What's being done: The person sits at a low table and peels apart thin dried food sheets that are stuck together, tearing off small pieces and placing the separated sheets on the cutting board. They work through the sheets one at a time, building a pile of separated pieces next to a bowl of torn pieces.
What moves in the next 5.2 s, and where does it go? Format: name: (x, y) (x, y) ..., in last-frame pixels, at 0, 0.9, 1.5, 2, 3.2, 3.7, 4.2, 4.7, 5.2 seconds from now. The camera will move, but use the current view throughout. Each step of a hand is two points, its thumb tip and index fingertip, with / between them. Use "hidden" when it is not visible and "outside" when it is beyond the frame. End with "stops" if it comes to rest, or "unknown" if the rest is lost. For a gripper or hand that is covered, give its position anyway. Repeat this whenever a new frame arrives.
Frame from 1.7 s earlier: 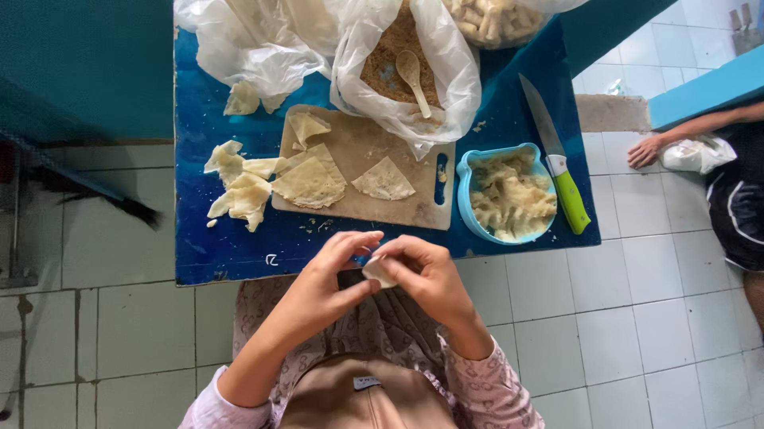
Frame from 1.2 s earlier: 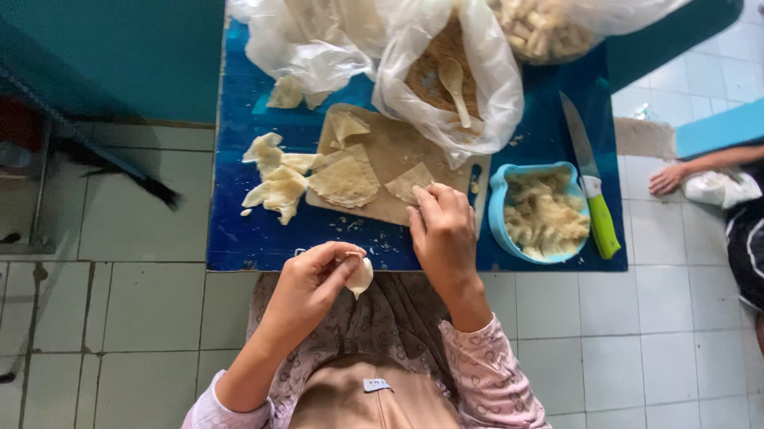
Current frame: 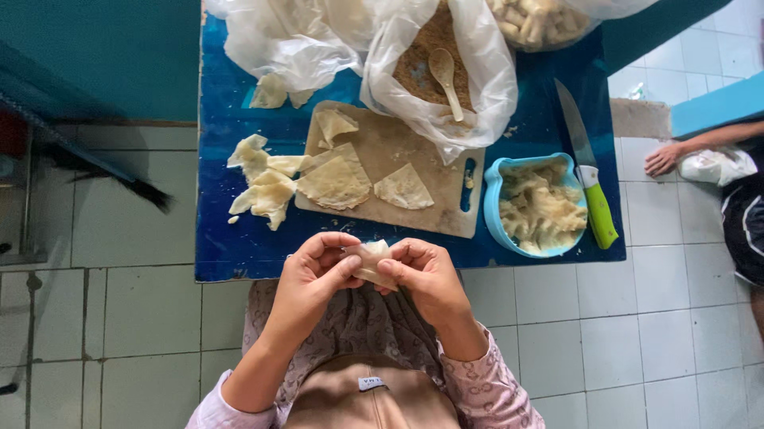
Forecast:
cream plastic spoon: (445, 76) (445, 76) (445, 76) (445, 76) (445, 76) (441, 61) (433, 57) (447, 77) (422, 190)
small torn pastry piece: (374, 262) (396, 255) (398, 188) (399, 185) hidden hidden hidden hidden hidden
left hand: (352, 257)/(356, 242) (384, 247)/(383, 235) (380, 189)/(384, 177) (385, 185)/(382, 177) (388, 177)/(379, 169) (392, 176)/(381, 166) (386, 178)/(378, 172) (387, 183)/(379, 178) (382, 184)/(377, 179)
right hand: (385, 264)/(381, 259) (412, 243)/(409, 234) (454, 215)/(465, 199) (500, 247)/(515, 238) (437, 187)/(416, 155) (451, 89)/(459, 84) (459, 52)/(455, 56) (490, 85)/(485, 83) (462, 203)/(456, 198)

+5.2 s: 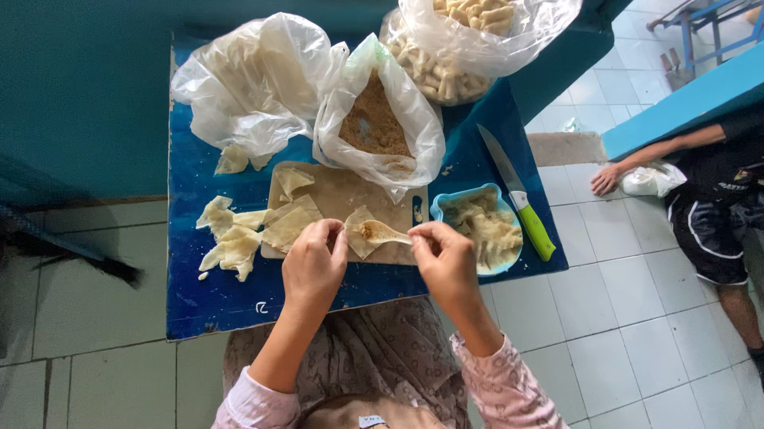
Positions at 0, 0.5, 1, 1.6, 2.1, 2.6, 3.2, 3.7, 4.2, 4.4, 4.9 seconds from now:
cream plastic spoon: (382, 234) (372, 238) (366, 126) stops
small triangular pastry wrapper: (364, 234) (363, 231) (366, 229) (364, 227) (361, 225) (363, 220) (365, 218) (364, 221) (363, 214) (364, 205) (351, 202)
left hand: (344, 232)/(339, 228) (347, 231)/(344, 226) (356, 232)/(350, 234) (357, 232)/(351, 231) (352, 236)/(351, 229) (354, 230)/(350, 225) (355, 225)/(351, 222) (354, 220)/(344, 215) (348, 235)/(350, 211) (351, 221)/(360, 183) (241, 221)/(213, 172)
right hand: (416, 239)/(411, 235) (391, 281)/(382, 259) (389, 205)/(393, 204) (381, 227)/(386, 215) (374, 249)/(368, 233) (370, 238)/(367, 229) (369, 230)/(370, 223) (372, 223)/(378, 220) (370, 229)/(368, 209) (380, 222)/(375, 189) (351, 211)/(357, 205)

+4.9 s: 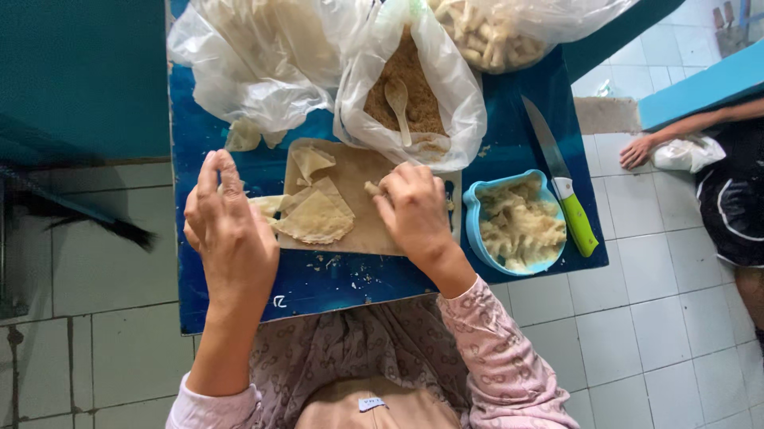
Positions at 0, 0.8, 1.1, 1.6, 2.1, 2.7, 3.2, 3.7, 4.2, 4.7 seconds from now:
large triangular pastry wrapper: (316, 214) (316, 214) (299, 210) (320, 204) (359, 206) (366, 205) stops
folded oblong pastry scrap: hidden hidden hidden hidden (264, 218) (246, 218) (273, 200) (264, 169) stops
ragged pastry scrap: hidden hidden hidden hidden hidden hidden hidden (231, 205) (238, 204) (266, 196)
left hand: (254, 210)/(222, 158) (256, 203)/(246, 182) (252, 200)/(248, 183) (167, 208)/(165, 191) (257, 231)/(247, 224) (216, 228)/(219, 220) (259, 219)/(242, 181) (258, 261)/(250, 249) (262, 268)/(258, 253) (258, 257)/(253, 232)
right hand: (374, 200)/(381, 193) outside (334, 201)/(341, 192) (343, 201)/(352, 178) (379, 204)/(384, 200) (266, 197)/(262, 189) (282, 196)/(277, 194) (254, 208)/(254, 202) (250, 187)/(252, 178) (268, 182)/(266, 165)

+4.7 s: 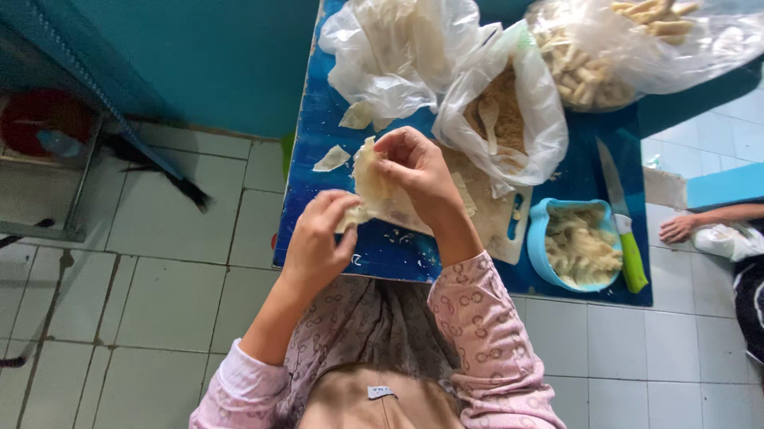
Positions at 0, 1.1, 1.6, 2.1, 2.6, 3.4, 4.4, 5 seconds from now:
large triangular pastry wrapper: (464, 197) (464, 197) (464, 197) (464, 197) (464, 197) (464, 197) (450, 207) (449, 212)
ragged pastry scrap: (371, 176) (370, 206) (389, 197) (393, 186) (374, 184) (351, 191) stops
left hand: (353, 225)/(356, 202) (361, 217)/(356, 172) (341, 188)/(330, 159) (386, 201)/(383, 186) (356, 177)/(370, 176) (364, 197)/(362, 171) (416, 223)/(429, 201) (415, 225)/(426, 206)
right hand: (377, 165)/(379, 151) (392, 199)/(387, 187) (451, 210)/(447, 203) (533, 272)/(541, 267) (531, 272)/(539, 260) (522, 263)/(519, 234) (489, 207)/(467, 170) (544, 330)/(543, 293)

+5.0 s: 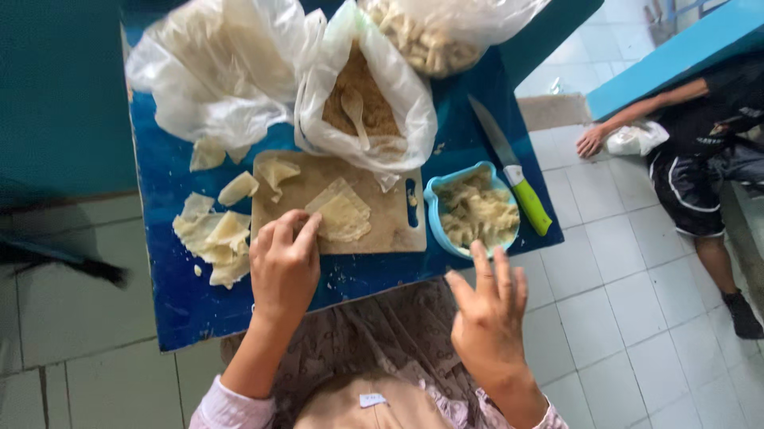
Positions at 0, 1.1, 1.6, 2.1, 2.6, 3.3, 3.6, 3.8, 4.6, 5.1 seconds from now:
cream plastic spoon: (355, 113) (364, 111) (371, 211) (348, 227) (349, 108) stops
left hand: (312, 238)/(315, 215) (322, 228)/(308, 221) (314, 220)/(308, 220) (320, 214)/(315, 211) (334, 220)/(332, 220) (333, 224)/(332, 220) (332, 230)/(335, 216) (334, 238)/(335, 223) (331, 230)/(328, 225) (328, 215)/(321, 212)
right hand: (467, 294)/(454, 260) (394, 112)/(393, 114) (409, 215)/(405, 212) (375, 274)/(362, 255) (377, 180)/(373, 167) (353, 217)/(358, 205) (358, 232)/(350, 216) (361, 236)/(349, 217) (351, 226)/(349, 218) (348, 221)/(348, 217)

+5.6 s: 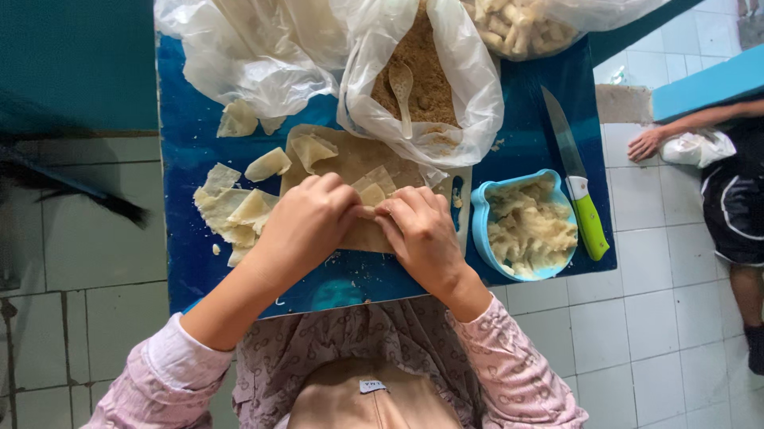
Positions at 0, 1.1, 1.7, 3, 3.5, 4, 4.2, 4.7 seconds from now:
cream plastic spoon: (402, 92) (402, 92) (402, 92) (402, 92) (402, 92) (400, 91) (408, 83) (422, 83)
left hand: (357, 212)/(350, 207) (345, 220)/(358, 180) (343, 238)/(356, 198) (330, 221)/(338, 196) (348, 209)/(334, 198) (352, 200)/(345, 182) stops
right hand: (381, 218)/(382, 212) (391, 216)/(388, 188) (386, 232)/(376, 206) unknown

